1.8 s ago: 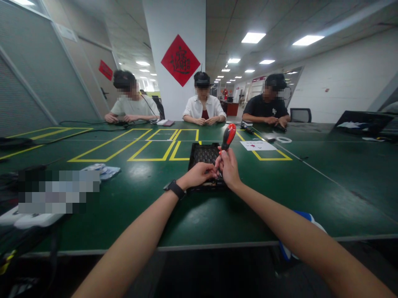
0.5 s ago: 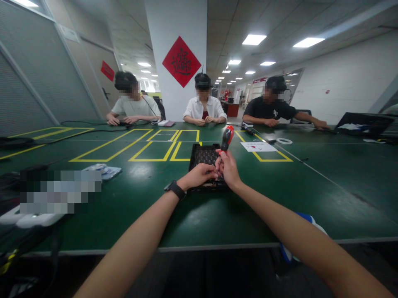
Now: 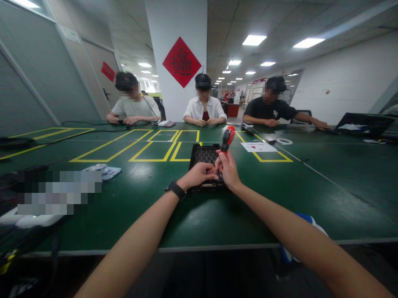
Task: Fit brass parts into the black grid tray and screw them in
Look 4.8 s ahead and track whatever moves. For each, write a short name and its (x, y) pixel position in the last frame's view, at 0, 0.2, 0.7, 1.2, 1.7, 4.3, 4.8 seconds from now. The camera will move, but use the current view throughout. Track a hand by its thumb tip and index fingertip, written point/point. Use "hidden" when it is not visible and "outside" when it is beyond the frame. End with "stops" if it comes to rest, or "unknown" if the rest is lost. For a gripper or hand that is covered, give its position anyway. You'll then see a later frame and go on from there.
red and black screwdriver: (226, 144) (224, 144) (225, 144) (224, 145) (221, 143) (183, 159) (183, 160)
black grid tray: (206, 165) (206, 165) (206, 165) (206, 165) (206, 165) (301, 176) (301, 174)
left hand: (220, 178)/(214, 177) (218, 177)/(216, 178) (219, 177)/(215, 178) (220, 178)/(215, 176) (218, 175)/(217, 176) (183, 163)/(180, 170) (184, 163)/(180, 170)
right hand: (223, 153)/(218, 152) (223, 153)/(217, 153) (223, 153)/(218, 152) (222, 153)/(217, 152) (221, 154)/(216, 153) (318, 171)/(319, 177) (312, 185)/(315, 186)

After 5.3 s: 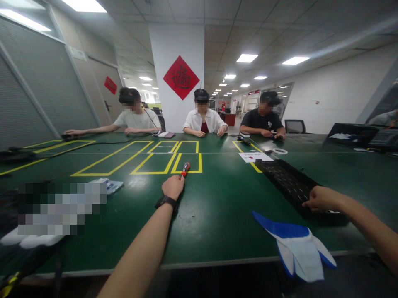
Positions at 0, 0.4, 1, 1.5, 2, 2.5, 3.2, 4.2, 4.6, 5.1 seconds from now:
flat brass part: (318, 209) (318, 210) (320, 210) (319, 211) (319, 210) (319, 210) (321, 211) (321, 211) (317, 200) (204, 185)
right hand: (303, 206)/(312, 209) (304, 204)/(312, 210) (304, 204)/(313, 211) (300, 197)/(309, 202) (317, 204)/(318, 204) (312, 195)/(312, 194) (327, 206)/(329, 210) (316, 203)/(314, 204) (314, 197)/(315, 199) (310, 183)/(314, 186)

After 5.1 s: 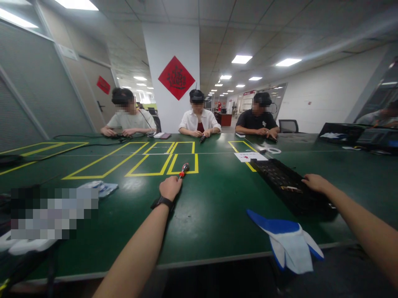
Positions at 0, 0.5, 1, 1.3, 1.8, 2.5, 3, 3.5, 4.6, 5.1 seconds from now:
red and black screwdriver: (182, 174) (179, 169) (175, 165) (176, 163) (207, 157) (227, 179) stops
black grid tray: (289, 186) (241, 180) (200, 180) (199, 179) (203, 180) stops
flat brass part: (289, 188) (289, 188) (289, 188) (289, 188) (289, 188) (202, 183) (200, 183) (199, 193) stops
left hand: (182, 179)/(178, 185) (179, 174)/(178, 181) (176, 172)/(177, 177) (177, 170)/(178, 176) (198, 171)/(198, 179) (184, 175)/(185, 168) (186, 174)/(187, 167) stops
right hand: (302, 180)/(306, 183) (255, 171)/(257, 176) (219, 175)/(219, 177) (219, 176)/(219, 178) (203, 157)/(200, 163) (205, 177)/(209, 178) (200, 185)/(201, 184) (201, 196)/(200, 192) stops

